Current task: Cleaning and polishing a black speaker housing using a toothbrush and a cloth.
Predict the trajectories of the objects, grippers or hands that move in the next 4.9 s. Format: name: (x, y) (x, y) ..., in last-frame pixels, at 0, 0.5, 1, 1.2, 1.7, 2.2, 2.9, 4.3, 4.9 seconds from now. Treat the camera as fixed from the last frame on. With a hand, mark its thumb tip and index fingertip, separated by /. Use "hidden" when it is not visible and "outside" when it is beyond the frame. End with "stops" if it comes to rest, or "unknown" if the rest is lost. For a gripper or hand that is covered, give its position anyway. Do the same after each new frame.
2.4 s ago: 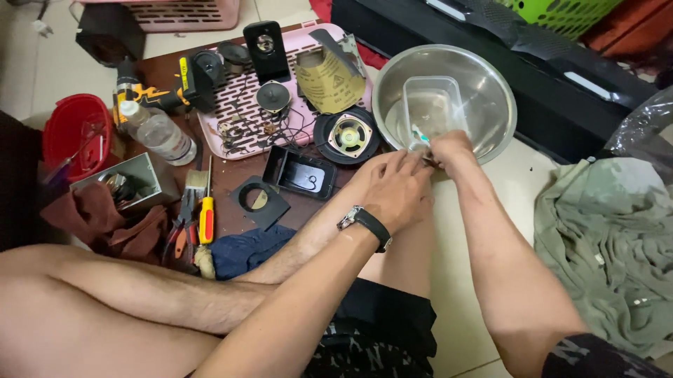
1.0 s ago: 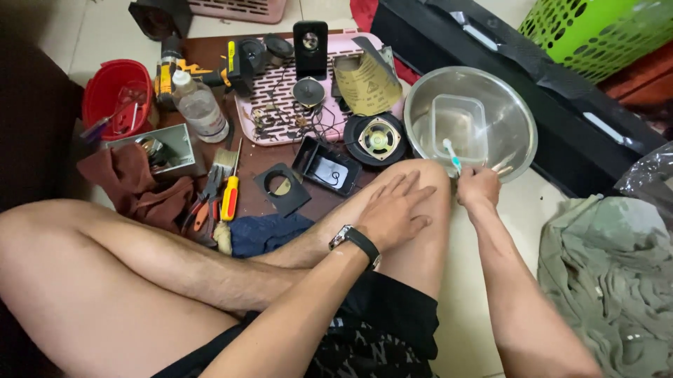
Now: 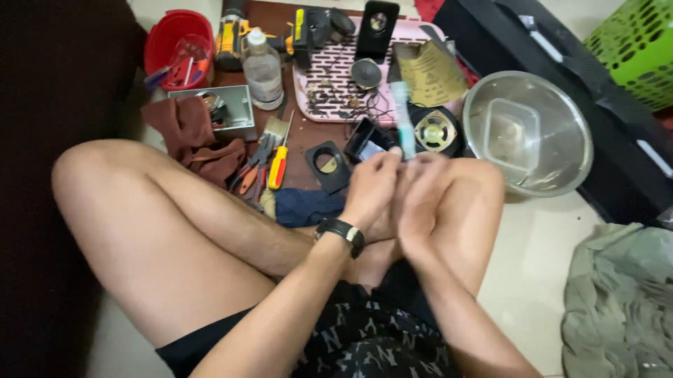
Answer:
white and teal toothbrush: (406, 131) (290, 163) (287, 167) (290, 171) (297, 177) (294, 171) (285, 180) (304, 193) (308, 205)
black speaker faceplate with round hole: (328, 167) (328, 167) (324, 183) (317, 189) (319, 190) (318, 190) (318, 189) (325, 185) (324, 189)
left hand: (398, 152)/(403, 158) (275, 169)/(277, 178) (268, 176)/(283, 173) (279, 177)/(280, 173) (275, 183)/(292, 178) (272, 183)/(291, 175) (257, 188)/(267, 184) (288, 206)/(285, 207) (289, 219)/(298, 219)
right hand: (408, 168)/(419, 157) (319, 200)/(350, 173) (322, 206)/(348, 181) (314, 215)/(341, 185) (320, 215)/(343, 188) (321, 216)/(343, 188) (323, 218)/(344, 187) (316, 200)/(347, 187) (316, 209)/(346, 189)

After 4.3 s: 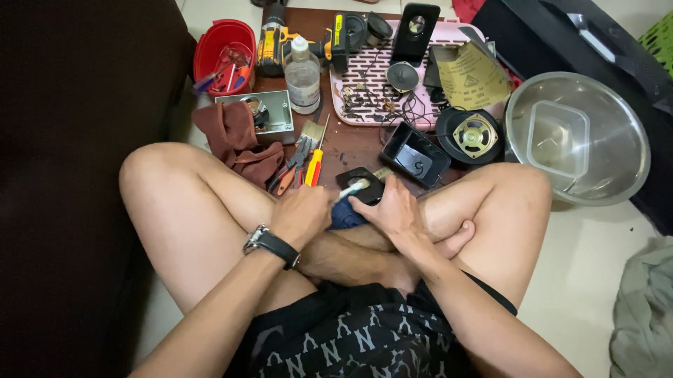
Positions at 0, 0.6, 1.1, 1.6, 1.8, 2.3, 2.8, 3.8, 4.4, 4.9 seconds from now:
white and teal toothbrush: (343, 194) (348, 207) (355, 219) (342, 205) (347, 207) (341, 210) (344, 202) (340, 205) (344, 203) (354, 212)
left hand: (327, 207)/(324, 208) (329, 220)/(336, 220) (345, 224)/(353, 229) (333, 222)/(340, 209) (341, 228)/(351, 214) (330, 224)/(340, 218) (331, 214)/(342, 204) (330, 220)/(337, 214) (338, 220)/(340, 216) (346, 234)/(349, 236)
right hand: (353, 202)/(384, 189) (353, 210)/(384, 191) (351, 210)/(379, 188) (351, 208)/(379, 184) (351, 209)/(379, 184) (346, 219)/(376, 182) (375, 185)/(380, 193) (378, 189)/(382, 194) (370, 190)/(385, 192) (377, 188)/(390, 194)

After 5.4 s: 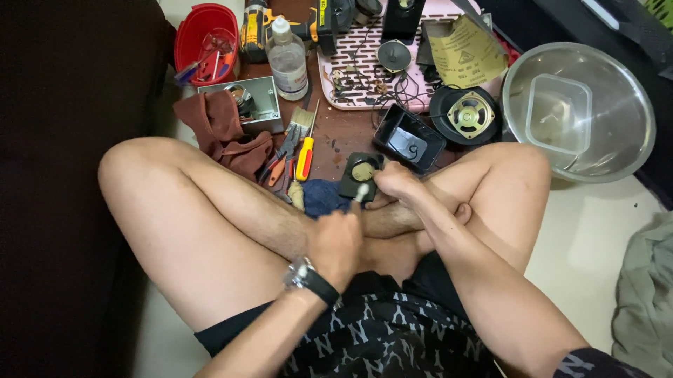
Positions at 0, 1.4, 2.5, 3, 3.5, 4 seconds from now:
white and teal toothbrush: (356, 201) (346, 191) (344, 196) (348, 196) (340, 189) (329, 182)
left hand: (352, 224)/(350, 231) (331, 212)/(344, 198) (331, 211)/(343, 207) (335, 212)/(347, 206) (329, 205)/(338, 194) (323, 199)/(327, 183)
right hand: (366, 177)/(378, 180) (364, 169)/(374, 180) (374, 184)/(398, 178) (384, 188)/(397, 187) (361, 139)/(357, 120) (365, 165)/(365, 151)

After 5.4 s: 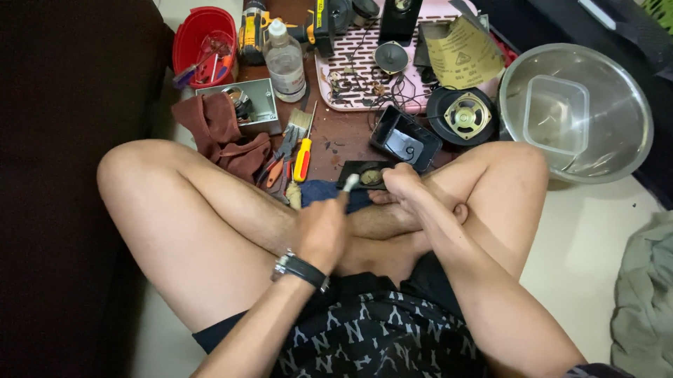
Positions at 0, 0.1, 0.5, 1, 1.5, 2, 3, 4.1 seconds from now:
white and teal toothbrush: (345, 191) (360, 195) (349, 188) (320, 170) (326, 177) (341, 176) (340, 185) (344, 186)
left hand: (332, 219)/(344, 202) (346, 222)/(360, 204) (336, 211)/(346, 203) (311, 182)/(317, 168) (322, 191)/(327, 180) (331, 198)/(341, 184) (331, 210)/(335, 189) (337, 210)/(337, 192)
right hand: (385, 170)/(394, 175) (384, 170)/(392, 174) (383, 171)/(390, 175) (378, 179)/(383, 160) (375, 168)/(372, 185) (377, 170)/(372, 188) (365, 182)/(379, 171) (369, 173)/(370, 159)

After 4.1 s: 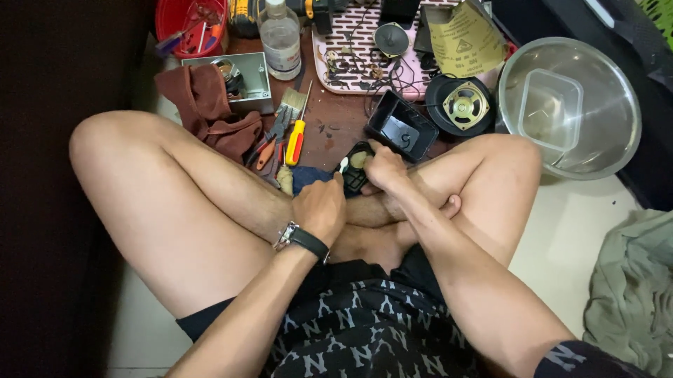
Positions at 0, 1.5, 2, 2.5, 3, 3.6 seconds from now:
white and teal toothbrush: (341, 171) (335, 178) (340, 188) (336, 182) (335, 190) (335, 193)
left hand: (333, 195)/(333, 176) (329, 198)/(332, 189) (335, 210)/(336, 198) (331, 198)/(332, 194) (326, 199)/(331, 209) (327, 211)/(328, 203)

